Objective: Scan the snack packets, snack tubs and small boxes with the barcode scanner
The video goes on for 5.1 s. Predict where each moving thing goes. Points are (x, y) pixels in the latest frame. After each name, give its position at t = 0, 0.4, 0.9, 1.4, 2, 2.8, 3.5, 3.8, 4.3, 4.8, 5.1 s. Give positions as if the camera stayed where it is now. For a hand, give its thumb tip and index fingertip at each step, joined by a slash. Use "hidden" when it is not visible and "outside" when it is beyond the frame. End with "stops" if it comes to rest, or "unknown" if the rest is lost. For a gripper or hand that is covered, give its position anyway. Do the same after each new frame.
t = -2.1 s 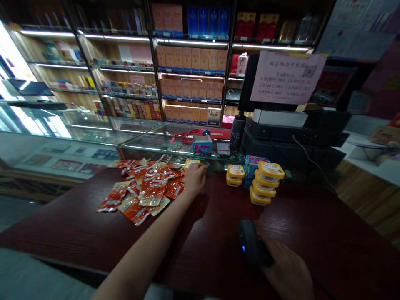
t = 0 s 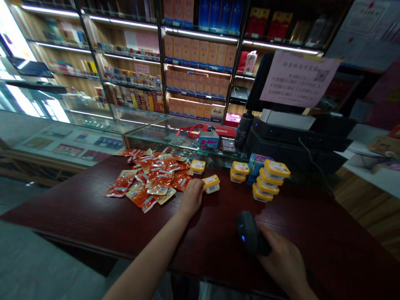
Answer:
yellow snack tub: (211, 184) (223, 171) (244, 161) stops
yellow snack tub: (198, 167) (198, 167) (198, 167) (198, 167) (202, 168) (215, 184) (215, 187) (222, 175) (248, 151) (247, 152) (247, 154)
left hand: (203, 189)/(206, 187) (215, 176)/(219, 173) (238, 163)/(241, 163) (212, 170)/(217, 165) (196, 170)/(199, 169) (206, 190)/(210, 185) (207, 190)/(211, 185) (212, 178)/(216, 173) (241, 153)/(245, 151) (238, 164)/(242, 149) (237, 167)/(238, 150)
right hand: (263, 246)/(254, 228) (258, 243)/(253, 228) (261, 244)/(253, 227) (258, 246)/(254, 229) (259, 244)/(254, 229) (247, 244)/(247, 232) (262, 248)/(253, 230) (261, 245)/(256, 230) stops

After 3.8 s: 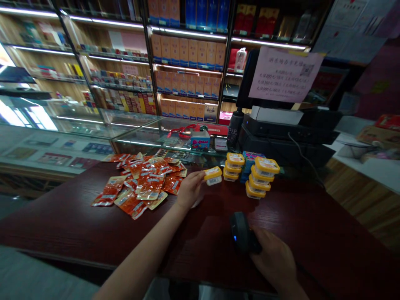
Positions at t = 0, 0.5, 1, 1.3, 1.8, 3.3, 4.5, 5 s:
black barcode scanner: (242, 232) (240, 231) (241, 231) (241, 232) (243, 232) (243, 231) (228, 226) (227, 229)
yellow snack tub: (212, 176) (239, 150) (238, 151) stops
orange snack packet: (172, 185) (172, 185) (172, 185) (172, 185) (172, 183) (203, 202) (199, 191) (199, 192)
left hand: (203, 179)/(207, 174) (231, 152)/(235, 150) (230, 163)/(233, 148) (228, 166)/(229, 149) (188, 190)/(180, 180) (201, 195)/(198, 194) (195, 190)/(190, 193) (195, 189)/(190, 192)
right hand: (255, 244)/(249, 229) (254, 243)/(248, 227) (255, 242)/(248, 227) (255, 242)/(249, 228) (254, 243)/(249, 229) (255, 244)/(249, 229) (223, 247)/(222, 230) (222, 249)/(221, 232)

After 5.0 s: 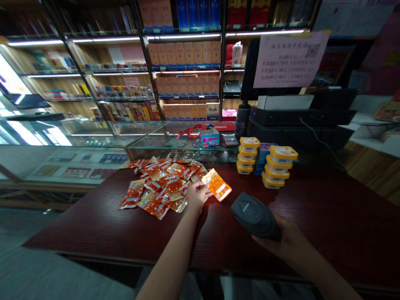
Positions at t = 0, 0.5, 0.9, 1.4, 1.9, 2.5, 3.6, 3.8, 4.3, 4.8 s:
black barcode scanner: (254, 216) (246, 207) (251, 221) (262, 227) (265, 227) (265, 227) (250, 206) (243, 215) (236, 220) (250, 227)
orange snack packet: (217, 185) (216, 185) (217, 185) (238, 190) (252, 188) stops
orange snack packet: hidden hidden hidden (193, 195) (193, 195) (196, 200) (201, 185) (203, 185) stops
left hand: (213, 183)/(208, 186) (211, 184)/(208, 187) (211, 182)/(208, 186) (231, 183)/(230, 184) (236, 187)/(237, 184) (197, 192)/(186, 186) (210, 189)/(204, 182) (212, 191)/(207, 183) stops
right hand: (252, 234)/(247, 220) (243, 225)/(239, 210) (265, 236)/(254, 218) (275, 237)/(268, 220) (279, 237)/(271, 222) (279, 238)/(271, 222) (248, 221)/(246, 208) (239, 233)/(237, 219) (231, 236)/(228, 222) (267, 240)/(255, 223)

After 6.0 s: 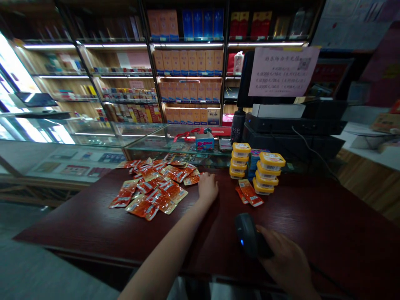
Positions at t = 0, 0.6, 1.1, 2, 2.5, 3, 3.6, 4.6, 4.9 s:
black barcode scanner: (249, 235) (248, 236) (247, 230) (228, 212) (242, 229) stops
orange snack packet: (193, 179) (205, 191) (210, 191) (205, 186) (211, 191) (225, 188) (234, 190) stops
orange snack packet: hidden hidden hidden hidden hidden hidden (173, 175) (186, 171) (205, 188)
left hand: (217, 183)/(216, 178) (205, 191)/(200, 187) (208, 193)/(204, 190) (208, 192)/(204, 184) (207, 192)/(206, 193) (224, 199)/(226, 190) (210, 189)/(211, 184) (185, 171)/(182, 169) (202, 185)/(197, 185)
right hand: (263, 246)/(256, 230) (264, 247)/(256, 230) (260, 243)/(252, 227) (222, 227)/(222, 215) (258, 240)/(248, 224) (256, 237)/(248, 222) (256, 238)/(250, 223) stops

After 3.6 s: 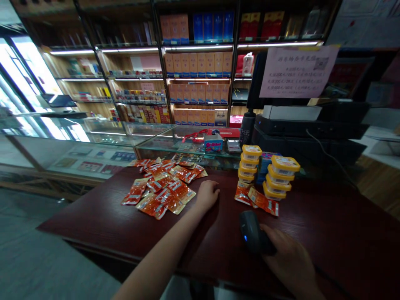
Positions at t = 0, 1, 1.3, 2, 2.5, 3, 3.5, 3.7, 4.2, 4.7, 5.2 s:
black barcode scanner: (252, 232) (252, 231) (252, 232) (238, 215) (243, 225) (253, 231) (254, 232) stops
orange snack packet: (182, 174) (196, 171) (214, 189) (214, 194) (214, 194) (222, 190) (255, 190) (259, 196) (260, 202) stops
left hand: (218, 191)/(219, 185) (194, 171)/(191, 169) (211, 186)/(206, 185) (216, 194)/(214, 189) (214, 191)/(210, 188) (219, 185)/(214, 186) (247, 177)/(244, 175) (246, 186)/(250, 181) (253, 207)/(257, 192) (195, 191)/(190, 185) (189, 186)/(185, 178)
right hand: (267, 244)/(260, 228) (268, 245)/(259, 227) (269, 247)/(257, 227) (233, 232)/(234, 215) (251, 240)/(246, 227) (267, 244)/(258, 227) (267, 241)/(261, 226) (268, 242)/(261, 226) (267, 243)/(261, 227) (270, 246)/(261, 229) (270, 246)/(260, 228)

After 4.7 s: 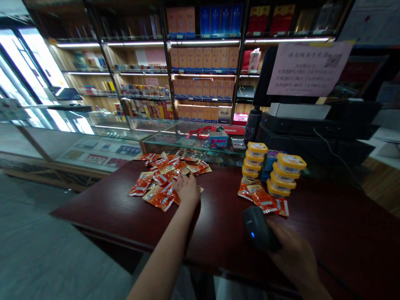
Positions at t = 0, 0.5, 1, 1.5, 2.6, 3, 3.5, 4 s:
black barcode scanner: (258, 228) (258, 227) (257, 226) (246, 211) (256, 231) stops
orange snack packet: hidden (183, 174) (209, 177) (208, 179) (217, 184) (231, 188) (239, 190) (240, 189)
left hand: (199, 185)/(195, 179) (193, 180)/(189, 172) (207, 177)/(200, 182) (216, 185)/(211, 180) (218, 187)/(210, 186) (229, 191)/(230, 195) (235, 197)/(234, 184) (179, 195)/(169, 182)
right hand: (273, 240)/(264, 223) (272, 239)/(263, 222) (270, 239)/(262, 222) (242, 225)/(242, 214) (271, 243)/(261, 226) (267, 241)/(260, 226) stops

